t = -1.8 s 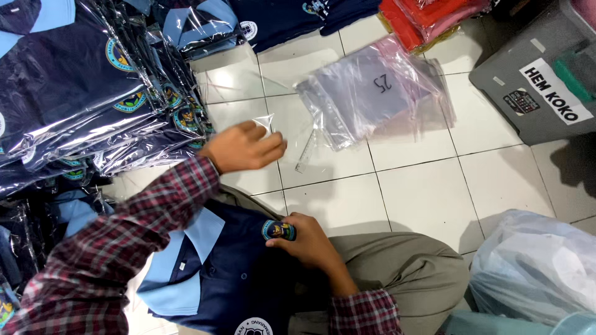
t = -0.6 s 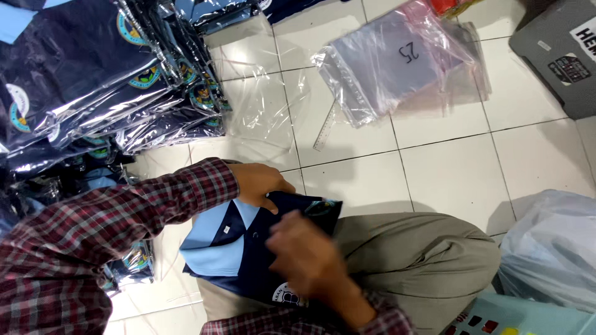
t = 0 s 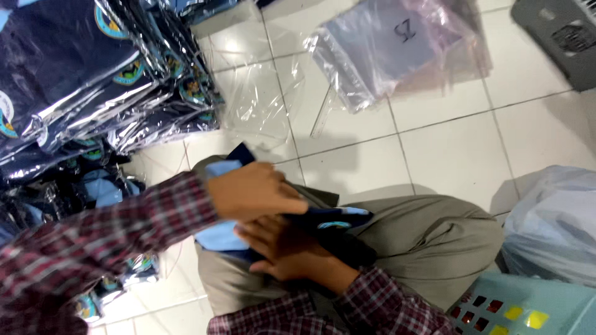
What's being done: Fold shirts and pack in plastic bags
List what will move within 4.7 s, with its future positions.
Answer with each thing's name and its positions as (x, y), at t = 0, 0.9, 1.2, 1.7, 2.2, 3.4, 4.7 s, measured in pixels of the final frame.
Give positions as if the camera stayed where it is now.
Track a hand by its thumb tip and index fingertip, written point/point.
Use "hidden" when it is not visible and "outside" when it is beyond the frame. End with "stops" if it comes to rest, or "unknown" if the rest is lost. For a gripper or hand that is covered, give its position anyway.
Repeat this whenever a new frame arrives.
navy polo shirt with light blue collar: (275, 223) (350, 119) (332, 124) (328, 134) (351, 128) (394, 109) (341, 110)
clear plastic bag: (256, 88) (256, 88) (256, 88) (256, 88) (256, 88) (250, 80) (305, 56)
left hand: (289, 204)/(289, 205) (362, 105)/(373, 95) (339, 129)/(354, 123) (319, 134)/(346, 124) (331, 127)/(350, 115) (253, 111)/(264, 98) (317, 54)/(310, 53)
right hand: (250, 270)/(237, 231) (326, 146)/(318, 129) (330, 146)/(319, 131) (353, 172)/(335, 169) (339, 132)/(339, 135) (409, 122)/(395, 82) (359, 124)/(337, 96)

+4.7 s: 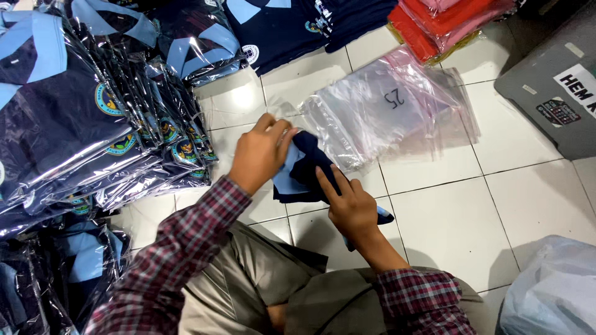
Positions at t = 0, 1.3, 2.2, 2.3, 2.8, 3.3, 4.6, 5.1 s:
navy polo shirt with light blue collar: (321, 181) (326, 182) (361, 176) (361, 176) (366, 172) (368, 173) (367, 171) (374, 169)
clear plastic bag: (293, 121) (309, 94) (356, 117) (360, 119) (371, 137) (374, 134) (376, 153) (383, 152)
left hand: (296, 133)/(290, 130) (367, 188)/(367, 191) (335, 198)/(333, 176) (334, 196)/(338, 180) (329, 194)/(330, 190) (355, 201)/(355, 193) (345, 244)/(329, 206) (346, 240)/(332, 213)
right hand: (339, 195)/(316, 169) (332, 185)/(335, 162) (364, 167)/(360, 162) (373, 167)/(369, 163) (366, 162)/(371, 157) (364, 170)/(387, 140) (369, 165)/(367, 157) (374, 162)/(370, 151)

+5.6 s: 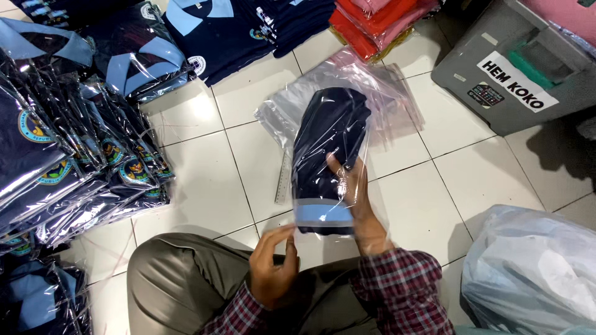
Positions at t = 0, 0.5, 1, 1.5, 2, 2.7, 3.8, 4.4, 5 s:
navy polo shirt with light blue collar: (327, 160) (300, 165) (257, 175) (245, 175) (251, 179) stops
clear plastic bag: (329, 158) (299, 175) (257, 184) (243, 185) (247, 187) (251, 183) (254, 184) (252, 184) (252, 178)
left hand: (295, 240)/(289, 227) (280, 256)/(283, 249) (285, 260)/(281, 252) (275, 252)/(273, 240) (272, 241)/(269, 231) (315, 234)/(308, 214) (299, 212)/(295, 211) (302, 204)/(298, 205) (294, 202)/(299, 204)
right hand: (328, 157)/(331, 146) (313, 183)/(314, 143) (265, 176)/(259, 149) (249, 186)/(247, 142) (269, 172)/(268, 147) (266, 196)/(256, 178) (261, 192)/(272, 166) (247, 190)/(240, 173) (252, 165)/(266, 138)

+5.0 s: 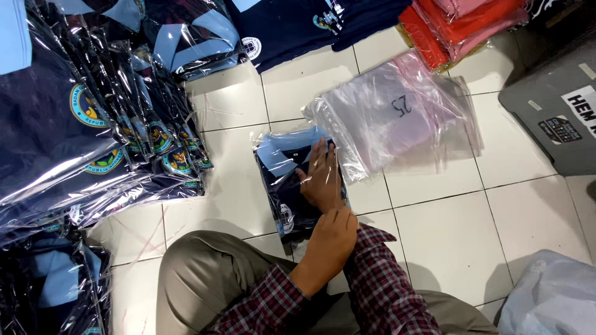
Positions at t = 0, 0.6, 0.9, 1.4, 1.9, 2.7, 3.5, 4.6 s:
navy polo shirt with light blue collar: (298, 183) (299, 185) (300, 184) (302, 184) (303, 182) (305, 185) (307, 186) (314, 195)
clear plastic bag: (299, 187) (300, 189) (301, 188) (303, 187) (304, 185) (305, 188) (308, 191) (314, 200)
left hand: (346, 225)/(352, 229) (357, 227)/(349, 226) (356, 228)/(349, 228) (357, 229)/(350, 230) (347, 229)/(350, 232) (348, 233)/(349, 236) (284, 191)/(272, 191) (292, 201)/(275, 200)
right hand: (296, 169)/(316, 143) (305, 173)/(324, 153) (305, 174)/(325, 162) (309, 176)/(329, 158) (308, 179)/(333, 165) (301, 180)/(319, 155) (349, 196)/(352, 193) (344, 207)/(350, 205)

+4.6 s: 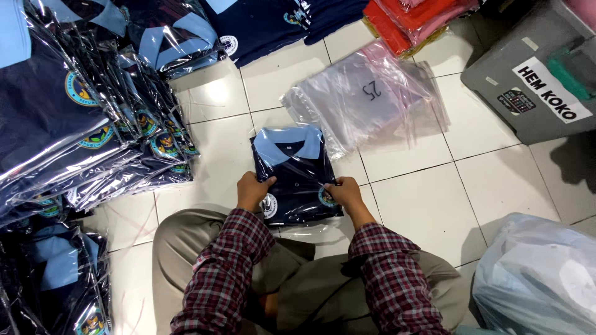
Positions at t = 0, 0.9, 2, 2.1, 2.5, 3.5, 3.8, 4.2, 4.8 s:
navy polo shirt with light blue collar: (295, 176) (293, 176) (307, 202) (301, 206) (297, 209) (285, 214) (284, 207) (292, 196) (298, 195)
clear plastic bag: (296, 181) (294, 179) (306, 198) (302, 202) (296, 204) (285, 210) (284, 202) (293, 191) (300, 192)
left hand: (274, 180)/(259, 182) (269, 176)/(254, 177) (243, 185)/(254, 183) (249, 203)/(258, 186) (262, 205)/(253, 185) (224, 192)/(225, 190) (224, 171)/(226, 167) (235, 140)/(237, 132) (330, 195)/(333, 187)
right hand: (325, 186)/(331, 185) (302, 164)/(314, 139) (369, 194)/(364, 197) (362, 203)/(361, 204) (336, 204)/(341, 196) (351, 197)/(351, 192) (341, 197)/(348, 178) (355, 179)/(356, 171) (334, 188)/(332, 185)

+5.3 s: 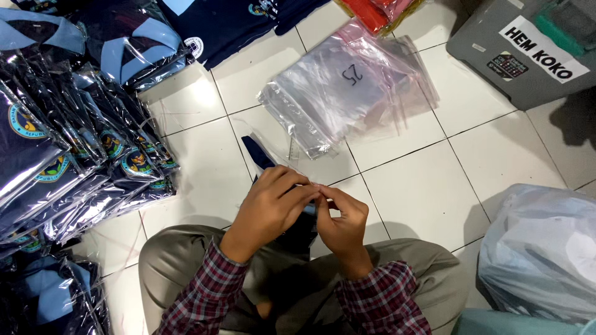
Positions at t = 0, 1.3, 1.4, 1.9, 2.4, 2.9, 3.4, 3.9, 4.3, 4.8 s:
navy polo shirt with light blue collar: (277, 197) (284, 207) (281, 201) (280, 199) (282, 196) (296, 186) (302, 185) (302, 184) (300, 185) (293, 183)
clear plastic bag: (279, 195) (284, 204) (282, 199) (281, 195) (283, 192) (297, 182) (304, 181) (303, 180) (301, 183) (293, 181)
thin adhesive backing strip: hidden (293, 175) (280, 163) (197, 91) (143, 60) (173, 97) hidden hidden hidden hidden
left hand: (314, 192)/(315, 190) (274, 163)/(273, 166) (250, 150)/(251, 151) (152, 53)/(155, 57) (61, 2)/(70, 7) (150, 76)/(146, 75) (145, 63)/(139, 75) (279, 119)/(269, 122) (276, 132)/(276, 130) (258, 128)/(259, 125)
right hand: (319, 189)/(315, 184) (313, 187)/(312, 182) (316, 185)/(314, 179) (327, 179)/(323, 177) (331, 174)/(328, 171) (354, 145)/(355, 143) (352, 152)/(365, 153) (355, 150)/(357, 148) (347, 145)/(351, 142) (335, 135)/(337, 131)

